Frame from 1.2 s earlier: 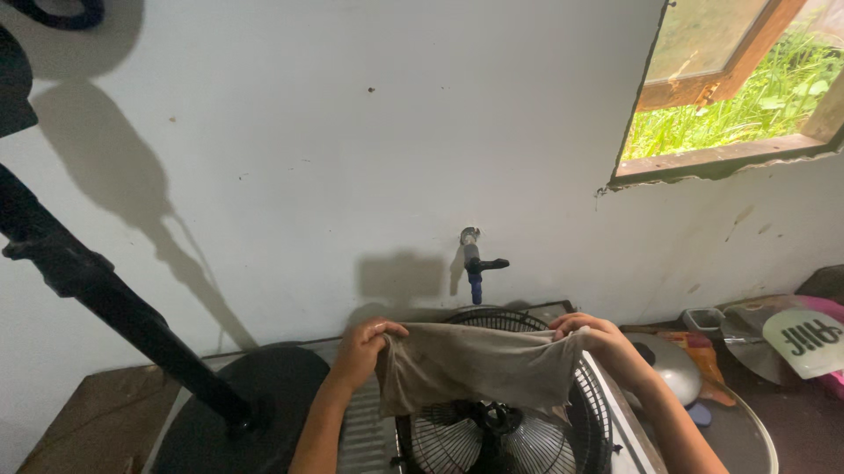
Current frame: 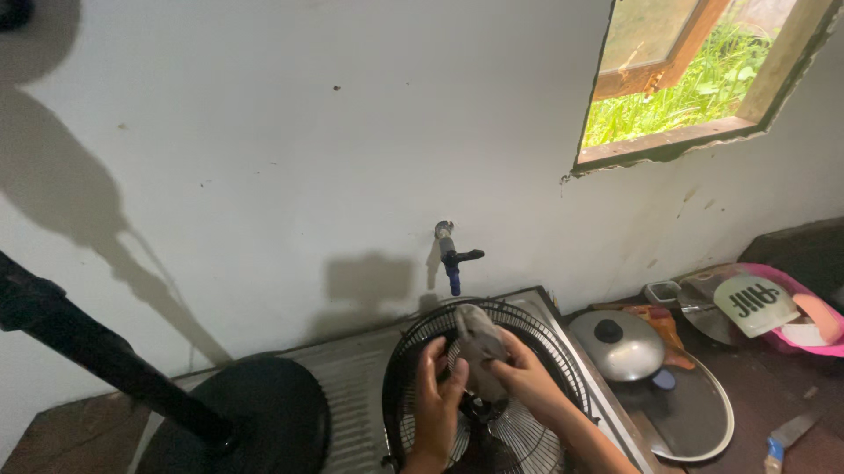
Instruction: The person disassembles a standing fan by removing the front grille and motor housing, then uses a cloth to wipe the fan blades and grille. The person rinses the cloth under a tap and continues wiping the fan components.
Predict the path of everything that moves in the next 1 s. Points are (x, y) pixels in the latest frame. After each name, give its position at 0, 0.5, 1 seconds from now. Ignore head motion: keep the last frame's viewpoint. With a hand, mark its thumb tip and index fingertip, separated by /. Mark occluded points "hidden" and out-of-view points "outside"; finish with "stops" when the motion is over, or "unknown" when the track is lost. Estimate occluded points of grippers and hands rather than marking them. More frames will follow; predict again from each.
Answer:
gray-brown cloth: (480, 353) (420, 375) (447, 393)
left hand: (458, 361)/(443, 339) (396, 367)/(415, 356) (423, 378)/(431, 379)
right hand: (492, 366)/(483, 329) (485, 372)/(471, 355) (482, 357)/(461, 362)

